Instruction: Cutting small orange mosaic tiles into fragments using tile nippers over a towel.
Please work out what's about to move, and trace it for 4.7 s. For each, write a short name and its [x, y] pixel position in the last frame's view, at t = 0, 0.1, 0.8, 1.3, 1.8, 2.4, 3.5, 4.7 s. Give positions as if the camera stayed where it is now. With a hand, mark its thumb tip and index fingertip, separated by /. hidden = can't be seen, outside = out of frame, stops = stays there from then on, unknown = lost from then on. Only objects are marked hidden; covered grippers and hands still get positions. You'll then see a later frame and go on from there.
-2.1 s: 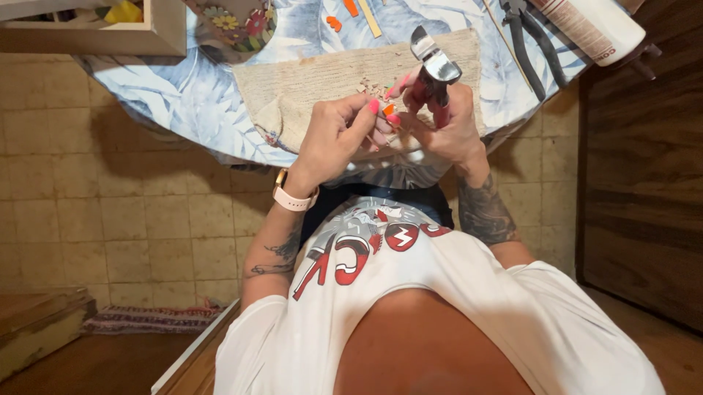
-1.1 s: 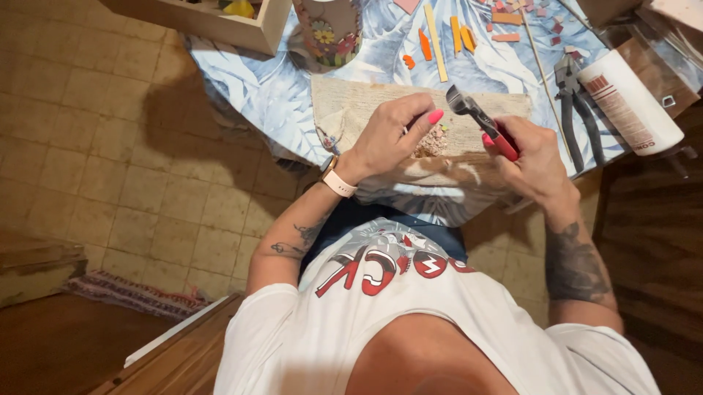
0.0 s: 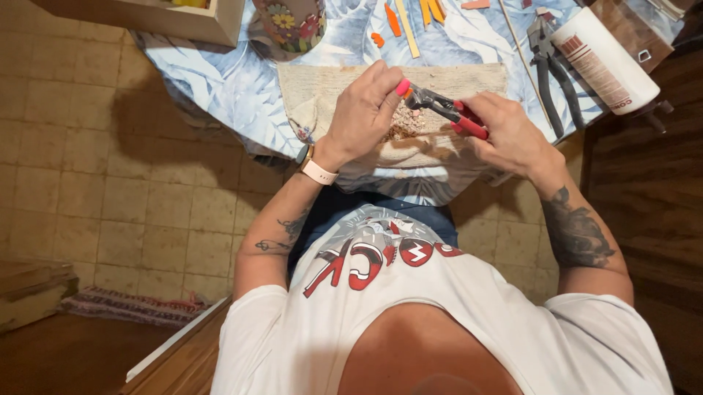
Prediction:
red-handled tile nippers: [445, 109] [445, 109] [449, 111] [453, 114] [453, 115] [449, 115] [445, 120] [467, 97]
small orange tile piece: [409, 93] [409, 94] hidden hidden [417, 95] [418, 93] [420, 101] [418, 121]
left hand: [403, 84]/[396, 98] [403, 83]/[396, 97] [409, 89]/[398, 106] [413, 90]/[402, 108] [411, 89]/[402, 109] [412, 89]/[405, 109] [415, 96]/[416, 110] [421, 110]/[408, 132]
right hand: [469, 136]/[463, 112] [468, 136]/[462, 112] [473, 131]/[475, 122] [483, 140]/[480, 127] [472, 142]/[468, 121] [469, 142]/[466, 128] [462, 150]/[459, 128] [413, 131]/[428, 112]

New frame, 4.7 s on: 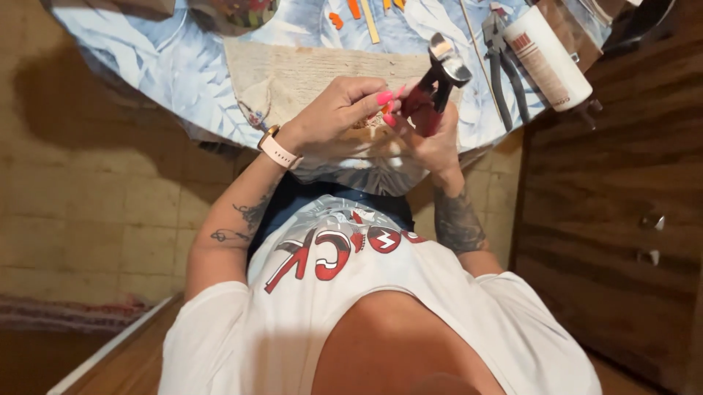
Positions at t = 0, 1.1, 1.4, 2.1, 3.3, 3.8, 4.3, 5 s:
red-handled tile nippers: [437, 83] [435, 103] [421, 124] [421, 121] [429, 121] [432, 122] stops
small orange tile piece: [389, 106] [381, 98] [389, 99] [387, 98] [398, 102] [403, 105] [407, 104] hidden
left hand: [393, 95]/[379, 117] [381, 86]/[363, 104] [388, 85]/[376, 106] [380, 83]/[370, 103] [397, 90]/[383, 108] [404, 92]/[389, 112] [406, 94]/[391, 109] [407, 100]/[389, 107]
right hand: [383, 117]/[398, 98] [444, 134]/[431, 113] [445, 153]/[430, 124] [448, 149]/[432, 124] [444, 141]/[440, 121] [454, 145]/[459, 139] [456, 147]/[447, 124] [460, 150]/[448, 127]

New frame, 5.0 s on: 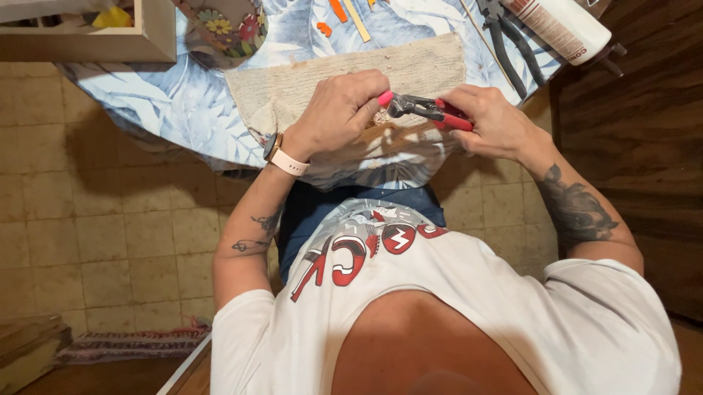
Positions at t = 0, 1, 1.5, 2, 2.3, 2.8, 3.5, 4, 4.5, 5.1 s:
left hand: [388, 96]/[373, 106] [386, 87]/[384, 89] [379, 87]/[380, 94] [382, 83]/[375, 100] [383, 84]/[377, 102] [383, 88]/[382, 105] [388, 88]/[387, 105] [392, 96]/[387, 112] [386, 92]/[372, 112] [386, 95]/[382, 110]
right hand: [460, 131]/[444, 110] [447, 132]/[435, 108] [438, 131]/[431, 101] [444, 129]/[433, 98] [446, 131]/[438, 102] [451, 132]/[442, 111] [448, 136]/[441, 111] [457, 137]/[445, 105] [460, 134]/[448, 113] [454, 133]/[440, 104]

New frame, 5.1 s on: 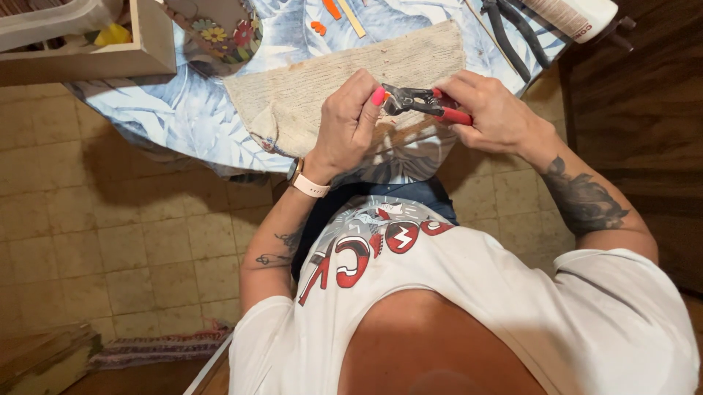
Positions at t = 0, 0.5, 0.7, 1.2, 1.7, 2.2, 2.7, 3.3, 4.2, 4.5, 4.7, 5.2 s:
left hand: [379, 92]/[376, 107] [386, 92]/[381, 110] [384, 92]/[388, 110] [384, 94]/[388, 110] [391, 99]/[390, 110] [390, 89]/[385, 106] [390, 91]/[383, 108] [396, 91]/[388, 111] [391, 89]/[380, 109] [391, 94]/[391, 108] stops
right hand: [454, 125]/[437, 96] [459, 124]/[449, 102] [458, 129]/[446, 100] [459, 126]/[449, 102] [464, 131]/[449, 102] [467, 130]/[453, 107] [462, 127]/[449, 100] [471, 127]/[461, 112] [468, 130]/[455, 112] [469, 130]/[452, 107] [466, 130]/[449, 106] [474, 126]/[469, 117]

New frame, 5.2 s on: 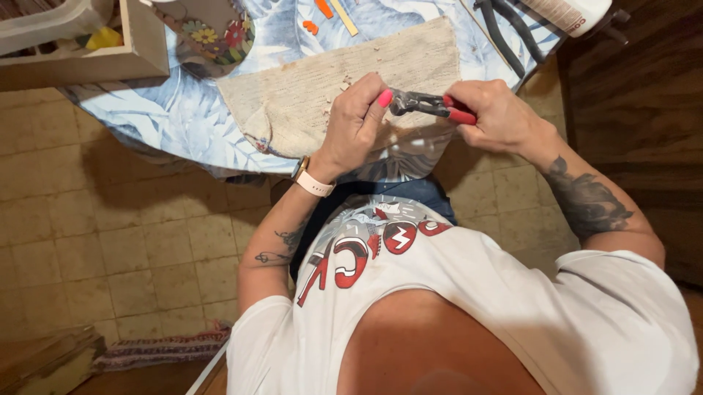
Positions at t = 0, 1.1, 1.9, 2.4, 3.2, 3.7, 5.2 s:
red-handled tile nippers: [433, 105] [439, 105] [452, 52] [444, 55] [440, 55] [440, 55] [361, 67]
small orange tile piece: hidden hidden [305, 86] [255, 74] [239, 73] [253, 76] [340, 90]
left hand: [387, 93]/[383, 110] [395, 94]/[386, 109] [296, 82]/[299, 73] [239, 76]/[255, 67] [228, 78]/[237, 67] [242, 80]/[246, 57] [337, 91]/[351, 103]
right hand: [468, 122]/[463, 114] [466, 120]/[457, 107] [433, 77]/[427, 74] [424, 79]/[425, 74] [425, 81]/[422, 72] [425, 81]/[422, 72] [338, 99]/[348, 68]

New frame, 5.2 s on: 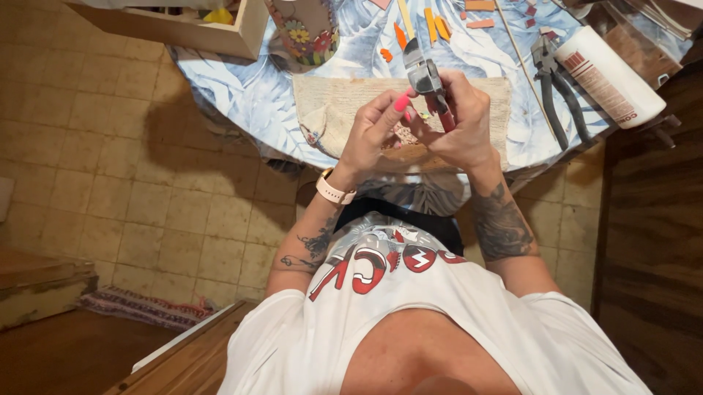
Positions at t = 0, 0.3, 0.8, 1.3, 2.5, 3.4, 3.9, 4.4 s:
red-handled tile nippers: [431, 90] [434, 92] [430, 96] [488, 98] [446, 122] [452, 121] [456, 125] [458, 117]
left hand: [405, 104]/[411, 118] [411, 102]/[414, 122] [412, 106]/[408, 128] [389, 88]/[387, 112] [412, 102]/[400, 120] [415, 108]/[409, 120] [416, 107]/[414, 121] [413, 101]/[407, 119]
right hand: [402, 112]/[420, 88] [413, 113]/[430, 89] [415, 118]/[429, 91] [476, 118]/[471, 116] [473, 144]/[463, 125] [473, 145]/[464, 120] [476, 143]/[471, 129] [483, 137]/[470, 116]

